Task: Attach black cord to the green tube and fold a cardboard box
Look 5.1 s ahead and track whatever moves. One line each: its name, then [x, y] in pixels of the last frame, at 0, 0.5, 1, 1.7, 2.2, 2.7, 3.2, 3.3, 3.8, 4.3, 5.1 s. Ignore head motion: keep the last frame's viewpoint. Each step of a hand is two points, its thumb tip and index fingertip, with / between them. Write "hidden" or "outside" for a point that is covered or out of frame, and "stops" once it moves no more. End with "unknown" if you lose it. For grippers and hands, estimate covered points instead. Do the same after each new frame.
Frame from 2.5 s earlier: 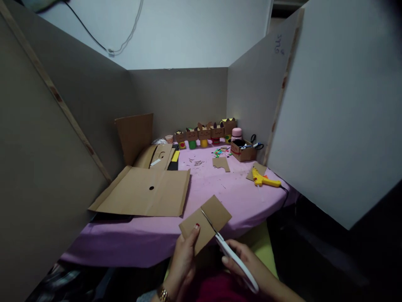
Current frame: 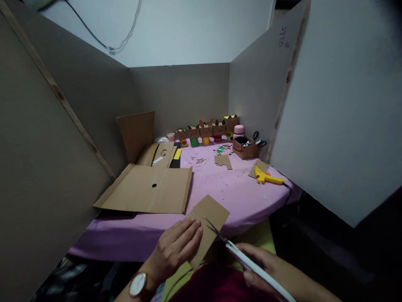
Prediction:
white-handled scissors: [236, 251] [235, 251] [235, 251] [235, 244] [234, 237] [234, 232] [230, 245] [229, 244] [232, 236] [236, 193] [229, 201]
folded cardboard piece: [201, 235] [203, 236] [204, 235] [205, 233] [207, 226] [192, 211] [200, 230] [200, 232] [204, 237] [208, 244] [209, 223]
left hand: [191, 243]/[206, 233] [193, 246]/[210, 236] [195, 243]/[208, 236] [199, 240]/[215, 231] [205, 227]/[214, 223] [196, 214]/[198, 204] [204, 225]/[202, 221] [204, 227]/[203, 222] [206, 234]/[211, 229] [208, 237]/[207, 231] [195, 220]/[206, 218]
right hand: [245, 279]/[228, 249] [242, 276]/[227, 255] [244, 279]/[228, 257] [242, 269]/[227, 247] [237, 256]/[230, 248] [236, 247]/[230, 236] [235, 272]/[223, 242] [234, 273]/[222, 244] [234, 259]/[227, 234] [240, 203]/[237, 193] [223, 217]/[228, 201]

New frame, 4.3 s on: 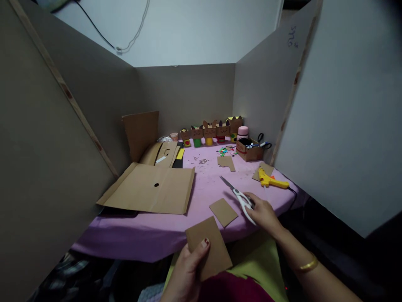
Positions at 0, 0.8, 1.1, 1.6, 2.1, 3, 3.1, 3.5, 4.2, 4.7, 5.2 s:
white-handled scissors: [239, 195] [233, 205] [228, 213] [230, 220] [225, 217] [235, 228] [236, 230] [227, 253] [239, 234] [240, 239] [234, 242]
folded cardboard piece: [209, 247] [211, 226] [207, 226] [208, 232] [207, 237] [213, 239] [215, 246] [217, 273] [217, 270] [217, 273] [205, 256]
left hand: [210, 240]/[209, 234] [197, 222]/[208, 221] [204, 225]/[209, 221] [209, 233]/[215, 234] [207, 238]/[206, 228] [215, 236]/[212, 224] [216, 242]/[214, 229] [220, 268]/[224, 268] [223, 294]/[213, 242] [218, 282]/[222, 262] [209, 258]/[204, 246]
right hand: [243, 206]/[240, 196] [226, 220]/[231, 203] [220, 233]/[226, 214] [221, 237]/[227, 220] [218, 240]/[223, 219] [227, 250]/[232, 225] [228, 252]/[232, 226] [231, 280]/[223, 254] [232, 260]/[238, 231] [231, 266]/[236, 235] [226, 272]/[233, 239]

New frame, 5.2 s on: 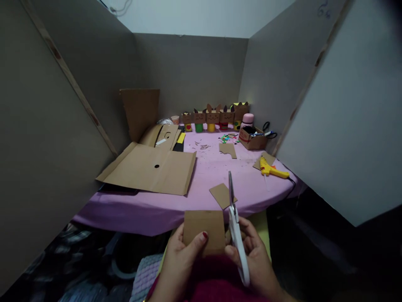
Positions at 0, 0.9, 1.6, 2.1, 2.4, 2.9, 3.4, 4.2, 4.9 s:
white-handled scissors: [234, 221] [228, 230] [252, 239] [265, 262] [266, 266] [264, 269] [262, 270] [261, 272] [253, 274]
folded cardboard piece: [205, 232] [206, 242] [208, 259] [221, 269] [222, 271] [222, 273] [221, 276] [233, 284] [237, 291]
left hand: [209, 234]/[204, 224] [210, 233]/[204, 228] [209, 250]/[208, 246] [224, 265]/[224, 255] [225, 271]/[227, 263] [224, 271]/[225, 267] [223, 277]/[224, 266] [229, 290]/[232, 276] [237, 299]/[242, 287]
right hand: [225, 247]/[233, 219] [222, 256]/[227, 228] [255, 265]/[243, 229] [280, 291]/[253, 250] [277, 295]/[249, 261] [276, 288]/[256, 273] [274, 291]/[247, 266] [287, 285]/[253, 268] [274, 287]/[245, 269]

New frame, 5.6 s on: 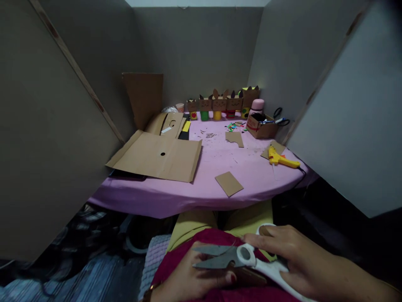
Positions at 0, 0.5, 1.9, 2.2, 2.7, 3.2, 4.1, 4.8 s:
white-handled scissors: [252, 259] [249, 257] [184, 229] [169, 227] [243, 165] [251, 166] stops
folded cardboard piece: [242, 275] [240, 275] [179, 250] [164, 248] [182, 238] [218, 229] [218, 221] [217, 215]
left hand: [240, 281]/[249, 271] [236, 280]/[245, 261] [175, 247]/[182, 238] [164, 242]/[171, 233] [183, 230]/[187, 224] [220, 219]/[219, 216] [211, 213]/[213, 210] [215, 218]/[218, 212]
right hand: [271, 267]/[244, 251] [269, 264]/[241, 247] [204, 228]/[186, 228] [187, 228]/[175, 230] [246, 173]/[246, 161] [241, 203]/[237, 206] [231, 221]/[230, 226] [229, 219]/[224, 223]

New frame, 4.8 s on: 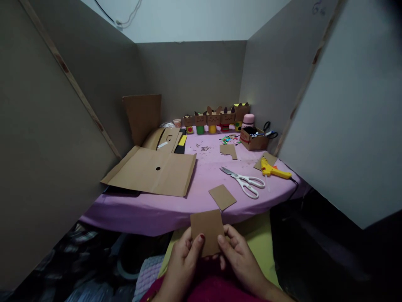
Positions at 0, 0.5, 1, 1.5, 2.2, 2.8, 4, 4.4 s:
folded cardboard piece: [207, 232] [206, 233] [199, 238] [198, 236] [195, 240] [201, 225] [202, 191] [202, 191]
small flat cardboard rectangle: [222, 197] [222, 197] [221, 197] [232, 202] [224, 197] [223, 197] [223, 186] [224, 193]
left hand: [205, 235]/[209, 228] [204, 231]/[203, 224] [195, 225]/[197, 220] [191, 228]/[201, 224] [182, 225]/[199, 224] [207, 247]/[189, 213] [210, 205]/[192, 184] [211, 208]/[195, 186]
right hand: [218, 236]/[215, 240] [218, 236]/[214, 241] [223, 216]/[224, 196] [241, 216]/[235, 207] [227, 215]/[220, 205] [215, 220]/[208, 216] [231, 191]/[226, 185] [231, 201]/[225, 189]

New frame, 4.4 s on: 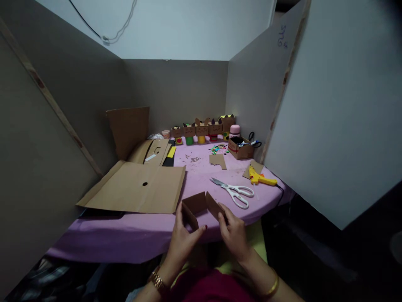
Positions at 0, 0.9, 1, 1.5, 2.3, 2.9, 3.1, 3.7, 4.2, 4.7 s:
folded cardboard piece: [193, 207] [194, 209] [195, 208] [194, 208] [194, 203] [194, 205] [193, 204] [195, 200] stops
left hand: [203, 225]/[185, 202] [204, 225]/[183, 201] [204, 225]/[183, 201] [205, 225]/[182, 202] [198, 224]/[187, 193] [196, 230]/[190, 195] [196, 228]/[189, 194] [197, 222]/[189, 190] [198, 225]/[192, 192] [195, 225]/[192, 193]
right hand: [222, 215]/[216, 203] [219, 210]/[217, 214] [219, 212]/[215, 211] [217, 212]/[213, 211] [212, 218]/[210, 213] [210, 220]/[209, 211] [211, 219]/[209, 211] [213, 214]/[212, 209] [211, 215]/[211, 209] [210, 215]/[210, 205]

